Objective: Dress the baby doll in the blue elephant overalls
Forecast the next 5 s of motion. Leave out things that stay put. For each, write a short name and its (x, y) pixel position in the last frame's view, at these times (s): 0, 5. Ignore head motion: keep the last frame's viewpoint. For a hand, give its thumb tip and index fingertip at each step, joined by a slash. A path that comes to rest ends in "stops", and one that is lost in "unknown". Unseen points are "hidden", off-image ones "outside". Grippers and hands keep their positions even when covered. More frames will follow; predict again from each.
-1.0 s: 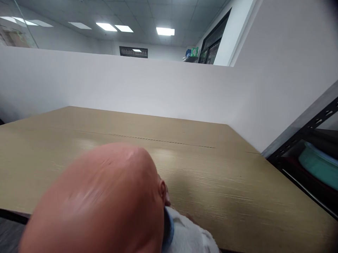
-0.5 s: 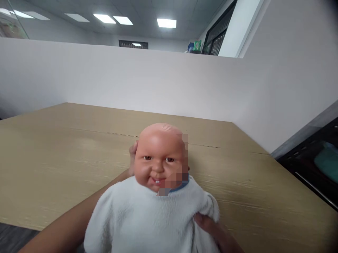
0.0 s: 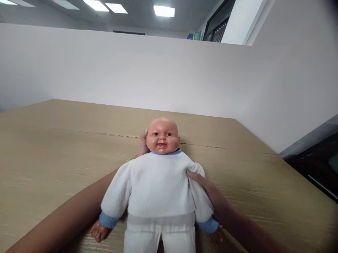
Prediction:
baby doll in white clothes: (161, 197) (162, 160)
left hand: (148, 126)/(160, 129) (158, 118)/(167, 125)

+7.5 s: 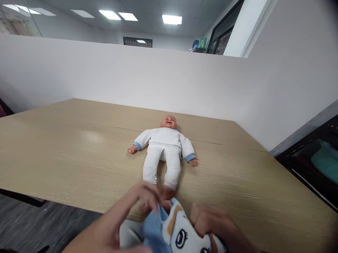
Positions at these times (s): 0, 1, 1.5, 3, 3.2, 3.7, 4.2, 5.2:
blue elephant overalls: (177, 234) (172, 147) (170, 145) (170, 140) (169, 144) (171, 148) (170, 148) (172, 153)
left hand: outside/(163, 220) (177, 138)/(180, 131) (173, 132)/(172, 126) (169, 123)/(167, 119) (170, 124)/(169, 119) (169, 126)/(170, 127) (171, 129)/(173, 126) unknown

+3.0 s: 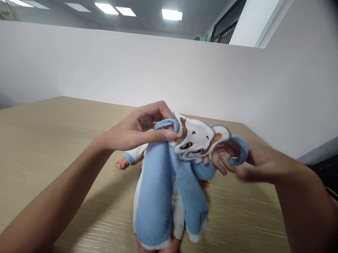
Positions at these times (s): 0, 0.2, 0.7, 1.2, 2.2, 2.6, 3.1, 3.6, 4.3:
blue elephant overalls: (177, 172) (174, 172) (177, 177) (174, 178) (179, 185) (182, 181) (188, 178) (174, 214) (165, 232)
left hand: (175, 139)/(170, 131) (177, 141)/(174, 131) (175, 143)/(175, 142) (177, 147)/(180, 140) unknown

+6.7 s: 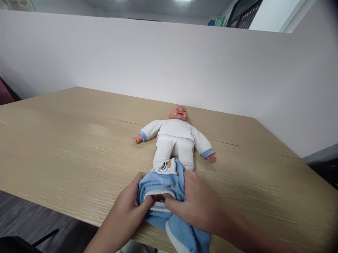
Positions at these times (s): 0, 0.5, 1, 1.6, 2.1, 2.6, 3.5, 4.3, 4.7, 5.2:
blue elephant overalls: (168, 195) (168, 199) (171, 194) (179, 177) (182, 184) (188, 186) (187, 183) (191, 184) (192, 180) (190, 176)
left hand: (155, 190)/(155, 182) (154, 200)/(158, 193) (155, 192)/(153, 178) (157, 166)/(158, 167) (162, 177)/(159, 156) (196, 176)/(192, 164) (197, 173)/(200, 174) (180, 194)/(201, 184) (184, 184)/(210, 171) unknown
right hand: (167, 194)/(166, 190) (168, 197)/(164, 186) (175, 198)/(167, 185) (174, 190)/(170, 164) (194, 171)/(191, 167) (208, 162)/(196, 160) (207, 186)/(197, 180) (213, 182)/(195, 170) (222, 201)/(192, 183) (221, 189)/(207, 191)

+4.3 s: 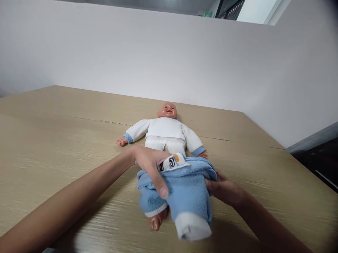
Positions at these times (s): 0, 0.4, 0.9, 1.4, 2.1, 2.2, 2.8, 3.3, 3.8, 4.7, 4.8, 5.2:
blue elephant overalls: (180, 190) (180, 185) (178, 181) (175, 178) (181, 207) (183, 208) (179, 210) (176, 210) (180, 199) (174, 190) (173, 189) (166, 173)
left hand: (164, 207)/(190, 189) (170, 193)/(199, 172) unknown
right hand: (202, 185)/(185, 171) (212, 208)/(180, 188) (210, 195)/(197, 196) (190, 164)/(183, 156) (190, 218)/(192, 199) (192, 222)/(193, 203) (188, 214)/(183, 200) (184, 217)/(182, 200) (186, 209)/(194, 192) (191, 203)/(186, 185) (192, 196)/(187, 182) (183, 146)/(184, 151)

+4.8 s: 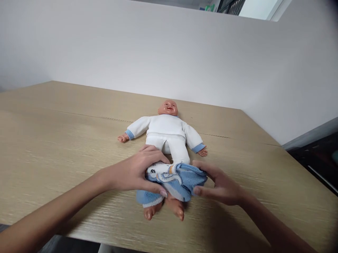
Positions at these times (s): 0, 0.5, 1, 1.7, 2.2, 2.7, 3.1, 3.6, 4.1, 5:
blue elephant overalls: (174, 182) (167, 167) (166, 169) (166, 161) (166, 162) (167, 161) (168, 164) (168, 165) (167, 166) (171, 161)
left hand: (166, 193)/(171, 169) (156, 150)/(153, 148) (151, 149)/(157, 148) (158, 126)/(152, 134) (154, 128)/(152, 138) (149, 131)/(146, 139) (153, 135)/(152, 136) (152, 137)/(152, 143) (150, 137)/(151, 141) (146, 145)/(151, 145)
right hand: (192, 188)/(187, 176) (184, 142)/(185, 147) (182, 146)/(182, 151) (183, 131)/(184, 138) (185, 134)/(180, 137) (190, 138)/(183, 136) (187, 138)/(187, 142) (188, 140)/(187, 146) (189, 143)/(185, 140) (194, 147)/(188, 146)

